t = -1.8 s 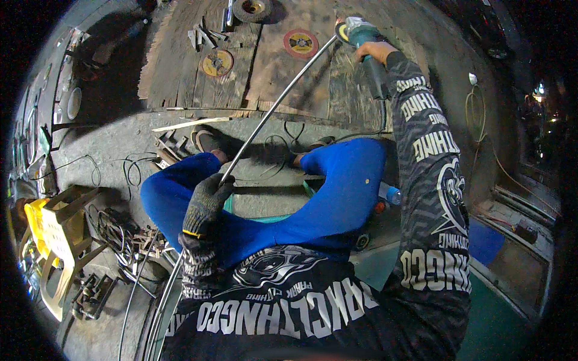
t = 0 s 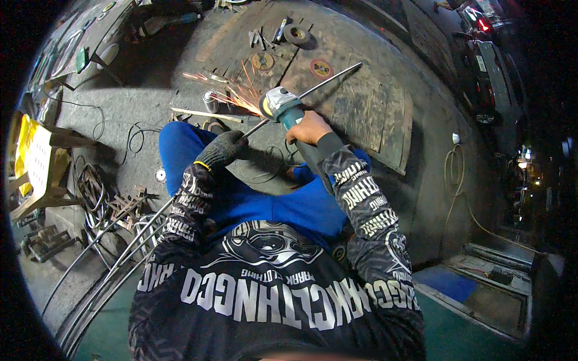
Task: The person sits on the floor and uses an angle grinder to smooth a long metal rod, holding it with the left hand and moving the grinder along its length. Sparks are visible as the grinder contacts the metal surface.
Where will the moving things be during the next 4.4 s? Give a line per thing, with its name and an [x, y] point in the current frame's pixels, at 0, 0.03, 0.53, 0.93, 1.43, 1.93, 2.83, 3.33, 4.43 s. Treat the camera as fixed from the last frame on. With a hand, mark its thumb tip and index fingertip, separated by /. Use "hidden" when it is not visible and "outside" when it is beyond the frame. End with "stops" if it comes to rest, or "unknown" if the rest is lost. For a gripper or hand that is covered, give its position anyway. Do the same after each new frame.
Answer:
teal angle grinder: [293, 118] [292, 118] [289, 116] [320, 108] [355, 89] [380, 74] [325, 102] [294, 119] [329, 101]
right hand: [289, 139]/[301, 128] [288, 139]/[301, 128] [285, 140]/[299, 125] [309, 130]/[322, 122] [347, 103]/[344, 104] [373, 81]/[367, 79] [318, 123]/[322, 118] [288, 140]/[304, 128] [318, 120]/[327, 119]

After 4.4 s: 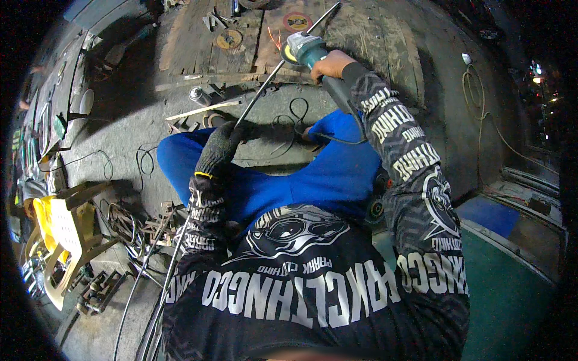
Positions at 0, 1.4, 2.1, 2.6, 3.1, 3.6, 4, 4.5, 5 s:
teal angle grinder: [316, 58] [351, 7] [300, 64] [274, 87] [298, 64] [336, 31] [355, 12] [349, 19] [309, 65]
right hand: [311, 80]/[321, 75] [345, 18]/[340, 20] [299, 83]/[306, 74] [277, 113]/[290, 93] [295, 87]/[311, 77] [332, 49]/[333, 49] [349, 23]/[346, 26] [343, 32]/[341, 33] [306, 86]/[314, 79]

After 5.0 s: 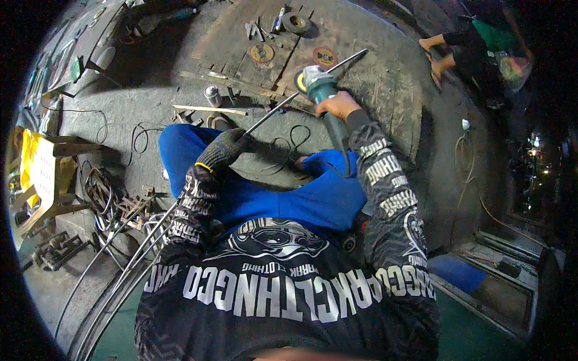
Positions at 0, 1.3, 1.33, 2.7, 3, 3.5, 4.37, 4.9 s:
teal angle grinder: [324, 94] [334, 89] [336, 87] [369, 59] [342, 74] [308, 99] [331, 96] [363, 74]
right hand: [316, 112]/[325, 108] [325, 111]/[330, 106] [327, 108]/[330, 104] [360, 72]/[356, 73] [333, 91]/[333, 90] [299, 120]/[307, 108] [320, 115]/[334, 112] [354, 91]/[354, 91]

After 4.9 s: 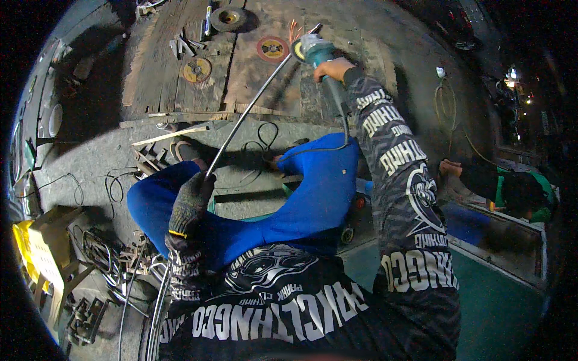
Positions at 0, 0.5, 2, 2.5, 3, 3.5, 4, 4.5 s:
teal angle grinder: [323, 60] [343, 32] [253, 129] [287, 90] [324, 52] [340, 32] [314, 57] [263, 112]
left hand: [211, 182]/[211, 179] [211, 190]/[209, 187] [211, 168]/[212, 169] [212, 173]/[212, 173] [209, 180]/[209, 179] [208, 186]/[207, 186] [211, 179]/[207, 178] [214, 168]/[212, 171]
right hand: [317, 82]/[317, 82] [336, 42]/[331, 47] [257, 159]/[270, 135] [278, 115]/[293, 103] [319, 70]/[316, 71] [336, 44]/[329, 45] [309, 81]/[306, 79] [263, 138]/[277, 120]

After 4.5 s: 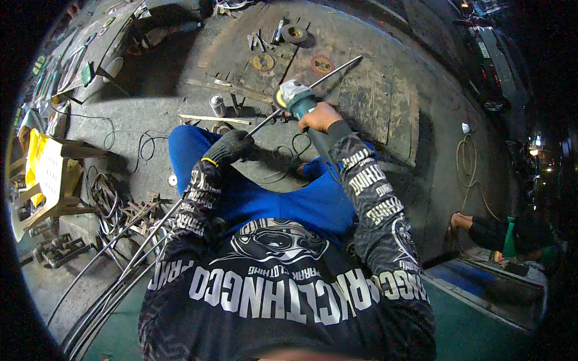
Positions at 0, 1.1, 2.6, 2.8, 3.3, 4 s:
teal angle grinder: [304, 108] [359, 77] [321, 97] [308, 108] [295, 113] [324, 100]
right hand: [299, 128]/[314, 119] [354, 93]/[353, 92] [317, 120]/[318, 114] [300, 126]/[309, 118] [288, 133]/[299, 119] [317, 118]/[331, 114]

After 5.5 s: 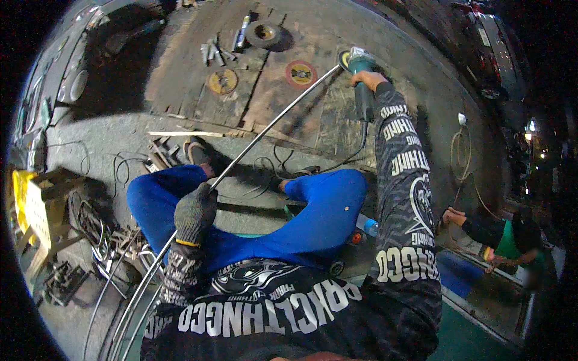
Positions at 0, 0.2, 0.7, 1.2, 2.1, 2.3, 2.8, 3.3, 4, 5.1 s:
teal angle grinder: [362, 71] [350, 84] [288, 129] [266, 153] [317, 111] [336, 94] [368, 71] [366, 70] [291, 135] [307, 123]
left hand: [213, 193]/[209, 192] [216, 193]/[208, 183] [219, 188]/[214, 182] [220, 187]/[216, 182] [217, 186]/[212, 181] [216, 186]/[212, 183] [215, 194]/[210, 194] [217, 196]/[213, 195] [222, 188]/[219, 188] [218, 186]/[214, 184]
right hand: [352, 84]/[352, 85] [340, 102]/[342, 100] [281, 152]/[300, 141] [260, 182]/[280, 158] [306, 132]/[320, 124] [320, 116]/[325, 109] [358, 82]/[356, 84] [358, 82]/[352, 82] [287, 161]/[301, 146] [299, 146]/[311, 137]

